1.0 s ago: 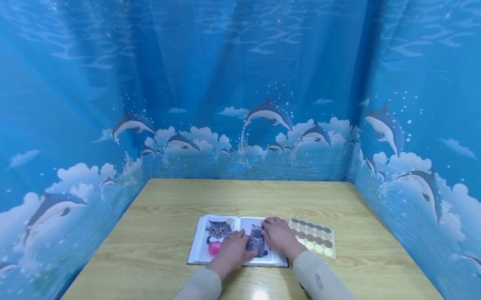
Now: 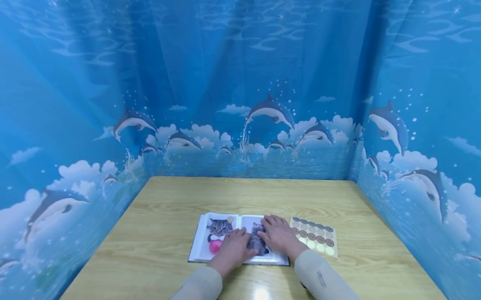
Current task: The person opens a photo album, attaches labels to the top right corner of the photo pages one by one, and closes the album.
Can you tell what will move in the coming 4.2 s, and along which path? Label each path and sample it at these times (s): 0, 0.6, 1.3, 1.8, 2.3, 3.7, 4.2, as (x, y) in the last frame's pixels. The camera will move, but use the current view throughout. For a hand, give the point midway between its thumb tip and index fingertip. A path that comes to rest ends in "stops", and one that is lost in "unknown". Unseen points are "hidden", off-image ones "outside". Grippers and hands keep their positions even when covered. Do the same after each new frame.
right hand: (259, 227) (260, 229) (263, 229) (260, 226) (257, 226) (278, 231) (276, 235)

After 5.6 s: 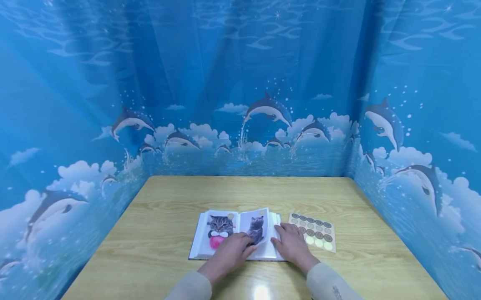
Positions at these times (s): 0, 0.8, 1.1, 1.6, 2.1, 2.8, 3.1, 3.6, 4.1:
left hand: (254, 246) (241, 231) (229, 228) (210, 237) (202, 246) (199, 249) (199, 249) (203, 237) (221, 228)
right hand: (273, 233) (271, 234) (271, 235) (271, 235) (271, 236) (271, 236) (271, 236) (273, 232) (284, 226)

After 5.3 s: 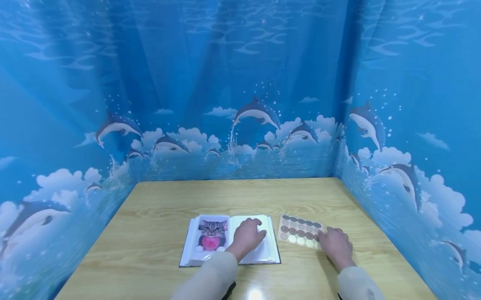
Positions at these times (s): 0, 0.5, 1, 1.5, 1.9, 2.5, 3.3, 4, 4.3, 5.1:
sheet of round stickers: (301, 232) (301, 232) (301, 232) (300, 231) (293, 222) (286, 221) (285, 219) (278, 224) (276, 222) (276, 220)
left hand: (262, 229) (276, 230) (277, 233) (277, 230) (271, 222) (266, 221) (266, 225) (266, 227) (266, 227) (270, 228)
right hand: (324, 230) (324, 233) (322, 236) (321, 230) (314, 219) (308, 216) (307, 215) (283, 222) (275, 227) (270, 233)

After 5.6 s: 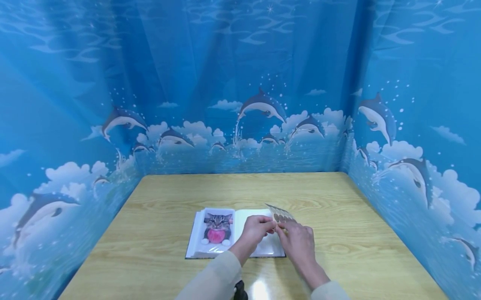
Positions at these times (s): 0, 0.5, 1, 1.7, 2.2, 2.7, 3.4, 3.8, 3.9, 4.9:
sheet of round stickers: (282, 215) (282, 216) (281, 217) (282, 215) (282, 216) (282, 219) (282, 220) (283, 222) (283, 223) (299, 231)
right hand: (277, 227) (275, 228) (276, 229) (278, 227) (281, 227) (289, 224) stops

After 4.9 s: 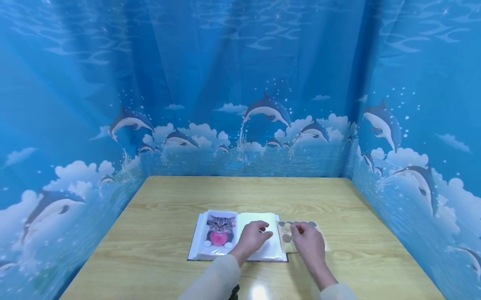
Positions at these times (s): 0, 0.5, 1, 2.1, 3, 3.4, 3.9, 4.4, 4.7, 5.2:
round tan sticker: (287, 227) (279, 225) (270, 225) (255, 222) (245, 213) (239, 213) (236, 213) (233, 215) stops
left hand: (270, 231) (255, 229) (241, 230) (223, 239) stops
right hand: (291, 227) (282, 226) (273, 225) (258, 222) (245, 212) (239, 212) (238, 212) (234, 214) (231, 217) (230, 219)

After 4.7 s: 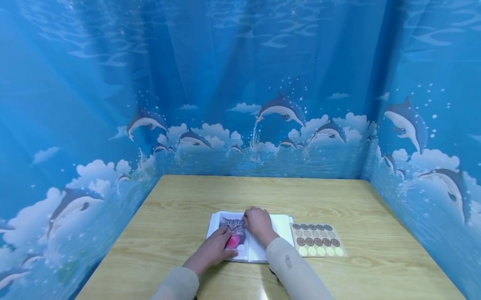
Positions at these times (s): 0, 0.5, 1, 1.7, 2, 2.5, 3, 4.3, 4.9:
right hand: (243, 218) (243, 220) (243, 224) stops

